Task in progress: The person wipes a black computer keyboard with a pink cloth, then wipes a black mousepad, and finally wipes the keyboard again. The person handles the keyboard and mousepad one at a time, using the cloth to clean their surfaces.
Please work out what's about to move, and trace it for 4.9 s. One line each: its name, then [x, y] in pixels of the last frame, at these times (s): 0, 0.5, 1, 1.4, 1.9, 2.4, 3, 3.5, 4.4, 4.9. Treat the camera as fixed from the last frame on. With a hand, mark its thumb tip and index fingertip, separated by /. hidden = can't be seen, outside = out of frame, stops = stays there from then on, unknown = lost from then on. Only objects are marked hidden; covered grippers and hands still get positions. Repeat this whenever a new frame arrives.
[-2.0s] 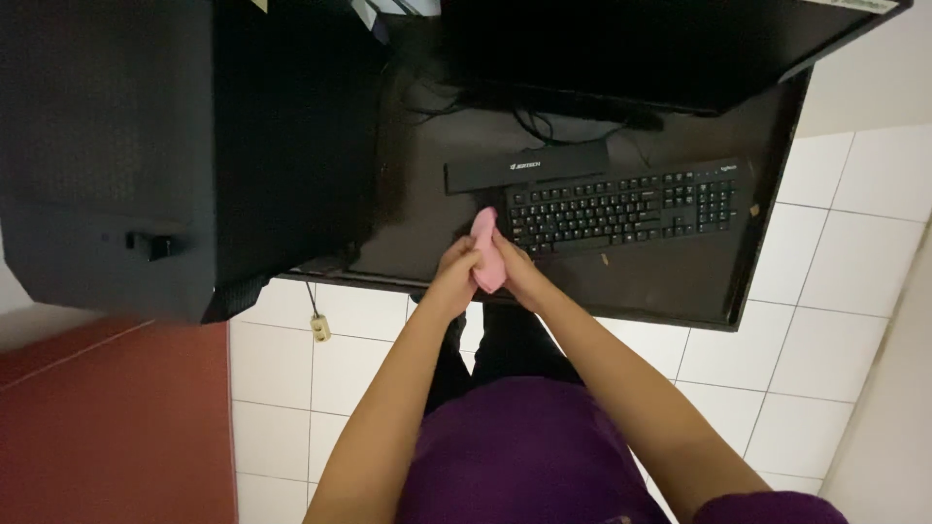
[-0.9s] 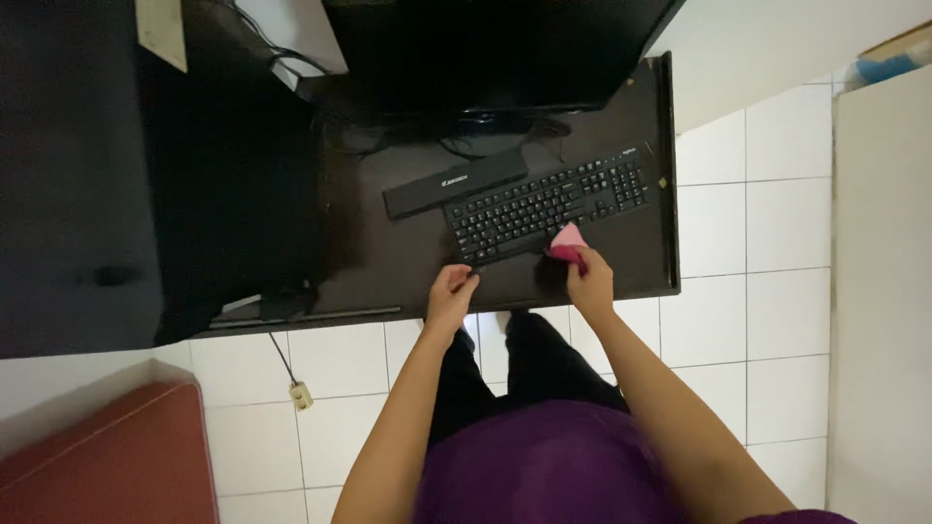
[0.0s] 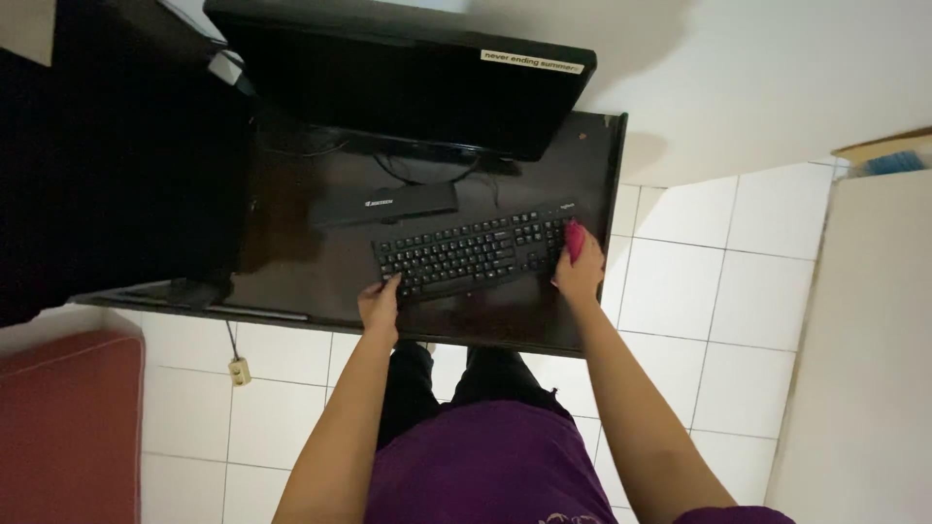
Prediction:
black computer keyboard: [478, 253] [465, 285] [410, 302] [408, 309] [412, 310] [400, 308] [377, 320] [349, 333] [316, 345] [300, 337]
pink cloth: [575, 240] [561, 259] [470, 241] [418, 319] [411, 302] [390, 322] [397, 306] [376, 317] [332, 321] [247, 370]
left hand: [401, 274]/[379, 285] [402, 308]/[395, 304] [368, 333]/[351, 357] [376, 332]/[385, 344] [378, 330]/[381, 352] [348, 331]/[355, 348] [357, 340]/[353, 363] [322, 350]/[284, 293] [256, 378]/[227, 326] [213, 374]/[237, 338]
right hand: [565, 245]/[580, 223] [560, 253]/[556, 253] [480, 233]/[475, 239] [403, 386]/[400, 322] [427, 413]/[398, 295] [412, 449]/[373, 318] [413, 374]/[386, 288] [376, 352]/[354, 289] [333, 390]/[313, 310] [283, 516]/[221, 394]

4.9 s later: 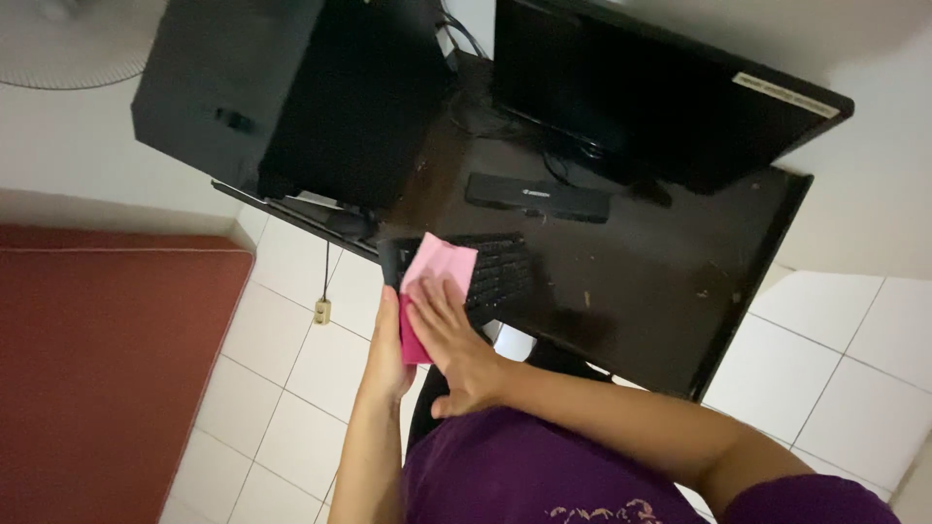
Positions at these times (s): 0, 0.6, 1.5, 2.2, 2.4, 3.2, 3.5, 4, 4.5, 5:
black computer keyboard: [454, 284] [401, 274] [427, 280] [460, 281] [460, 283] [477, 284] [478, 287] [475, 251] [464, 244] [464, 247]
pink cloth: [434, 291] [369, 260] [464, 253] [441, 251] [491, 231] [505, 247] [495, 250] [503, 204] [489, 233] [490, 234]
left hand: [388, 289]/[406, 268] [317, 270]/[364, 244] [384, 289]/[373, 265] [440, 304]/[409, 264] [457, 311]/[432, 269] [472, 302]/[464, 256] [484, 297]/[482, 254] [471, 268]/[463, 244] [466, 266]/[454, 246] [470, 281]/[459, 253]
right hand: [432, 426]/[408, 305] [352, 381]/[349, 272] [452, 342]/[454, 262] [465, 364]/[424, 265] [501, 252]/[476, 227] [495, 262]/[493, 236] [504, 273]/[500, 236] [513, 250]/[512, 203] [471, 310]/[489, 245] [475, 321]/[480, 256]

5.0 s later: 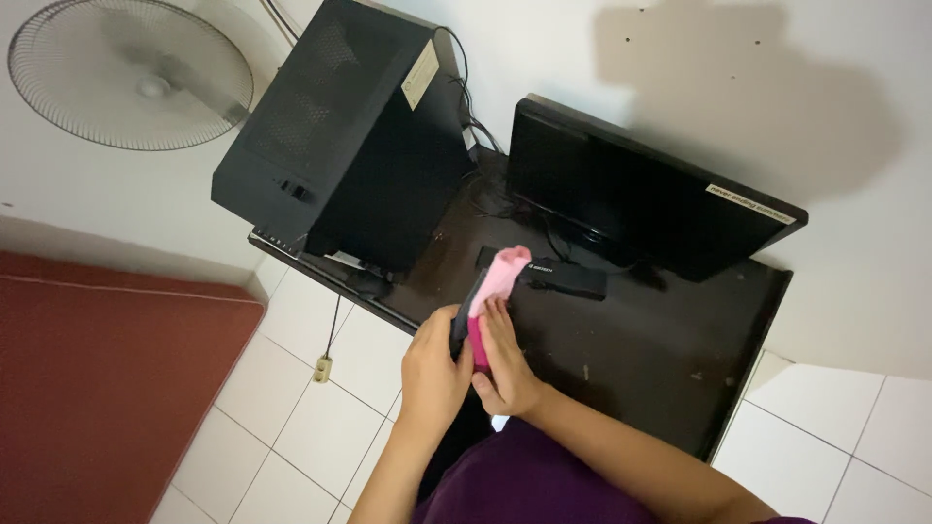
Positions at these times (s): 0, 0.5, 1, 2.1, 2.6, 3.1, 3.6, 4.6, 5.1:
black computer keyboard: [470, 307] [470, 313] [456, 330] [479, 340] [484, 330] [491, 328] [436, 320] [450, 347] [448, 352]
pink cloth: [494, 298] [479, 270] [473, 272] [497, 281] [502, 270] [511, 258] [463, 316] [461, 323] [450, 347]
left hand: [473, 338]/[466, 312] [466, 330]/[452, 307] [464, 357]/[445, 322] [473, 354]/[454, 355] [481, 351]/[462, 349] [494, 358]/[472, 345] [419, 365]/[412, 304] [391, 351]/[425, 348] [388, 413]/[387, 404]
right hand: [475, 376]/[484, 316] [468, 424]/[446, 305] [443, 374]/[414, 316] [455, 329]/[485, 311] [470, 307]/[488, 302] [488, 299]/[505, 241] [463, 357]/[455, 304] [468, 388]/[454, 344] [449, 377]/[437, 370]

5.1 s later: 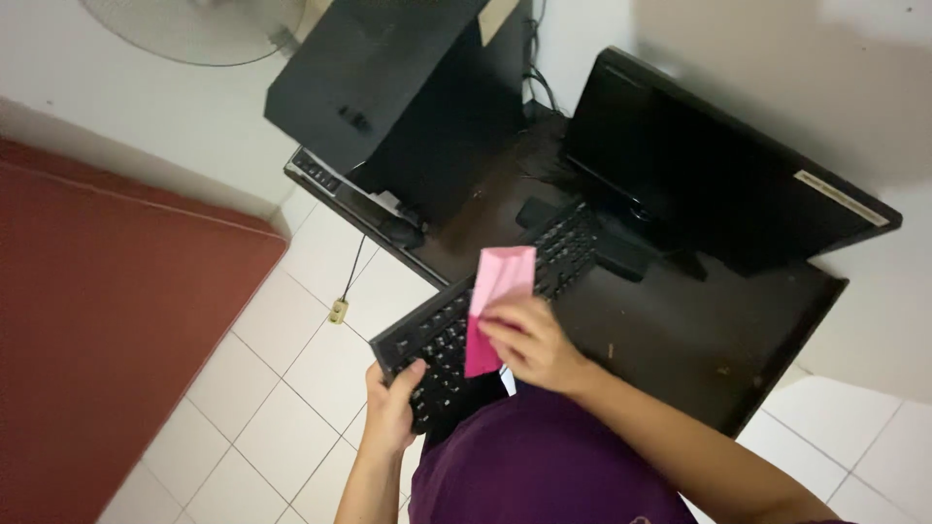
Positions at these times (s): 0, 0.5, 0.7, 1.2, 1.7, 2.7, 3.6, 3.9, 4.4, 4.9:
black computer keyboard: [488, 311] [486, 324] [480, 337] [475, 347] [476, 338] [478, 301] [468, 311] [469, 289] [479, 287] [482, 274]
pink cloth: [497, 306] [451, 347] [476, 334] [504, 313] [508, 285] [502, 279] [499, 280] [456, 346] [472, 301] [474, 265]
left hand: [422, 363]/[420, 353] [429, 379]/[436, 386] [429, 384]/[436, 384] [445, 384]/[447, 367] [423, 380]/[420, 374] [432, 354]/[424, 356] [431, 326]/[416, 323] [430, 311]/[413, 311] [455, 271]/[429, 245] [429, 247]/[436, 226]
right hand: [491, 336]/[481, 327] [446, 356]/[423, 308] [464, 342]/[456, 301] [503, 304]/[495, 287] [517, 288]/[501, 262] [488, 351]/[495, 267] [492, 333]/[499, 259] [465, 426]/[444, 330] [484, 358]/[460, 281] [484, 324]/[457, 238]

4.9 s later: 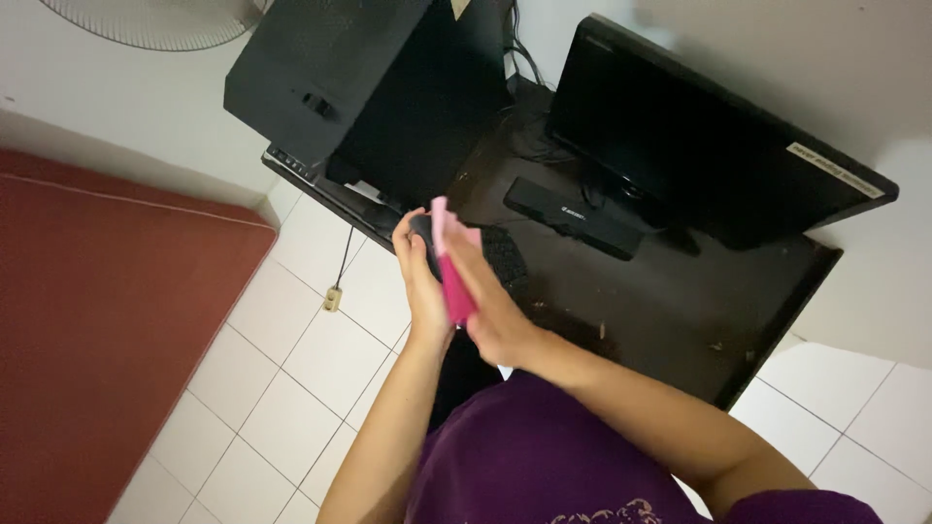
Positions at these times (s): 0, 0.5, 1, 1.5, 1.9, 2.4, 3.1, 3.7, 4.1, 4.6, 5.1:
black computer keyboard: [466, 265] [461, 266] [476, 270] [511, 278] [539, 275] [533, 281] [532, 282] [509, 266] [500, 255] [479, 256] [476, 251]
pink cloth: [453, 262] [489, 256] [476, 220] [504, 242] [528, 245] [509, 259] [520, 269] [583, 222] [501, 258] [438, 249] [514, 254]
left hand: [408, 241]/[415, 217] [405, 235]/[409, 211] [438, 259]/[451, 203] [515, 284]/[496, 218] [564, 267]/[528, 226] [530, 284]/[529, 271] [524, 281]/[525, 261] [473, 275]/[461, 262] [467, 263]/[477, 230] [430, 289]/[409, 253] [426, 281]/[404, 239]
right hand: [465, 325]/[434, 233] [480, 302]/[468, 230] [501, 255]/[464, 175] [515, 279]/[491, 229] [547, 263]/[520, 217] [511, 280]/[486, 261] [518, 283]/[509, 258] [587, 222]/[588, 210] [463, 324]/[474, 270] [469, 350]/[426, 255] [491, 270]/[498, 223]

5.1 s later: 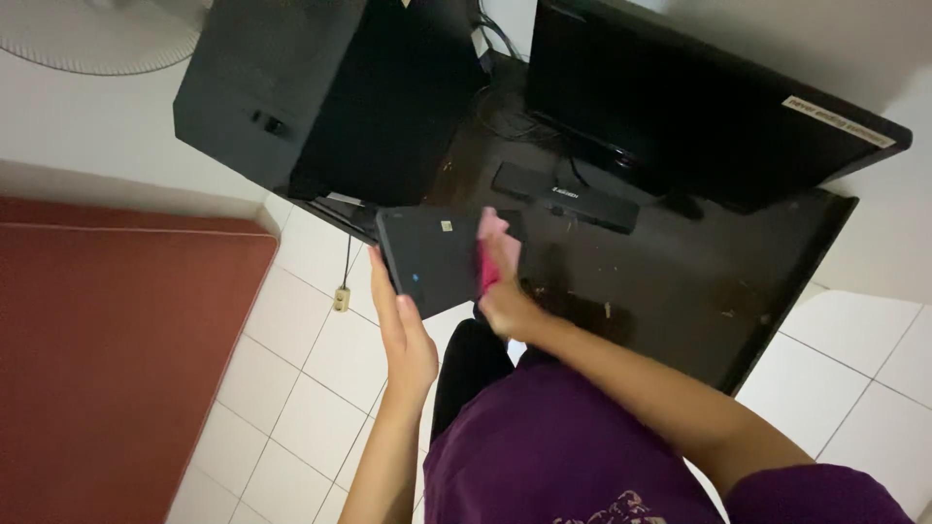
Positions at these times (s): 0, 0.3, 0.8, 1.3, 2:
pink cloth: [495, 252] [443, 269] [465, 264] [436, 229] [508, 233]
left hand: [398, 296]/[372, 253] [388, 310]/[367, 256] [382, 303]/[344, 271] [392, 295]/[354, 263] [397, 291]/[362, 258]
right hand: [472, 272]/[476, 220] [453, 384]/[425, 280] [462, 346]/[448, 274] [433, 297]/[417, 228] [490, 275]/[494, 229]

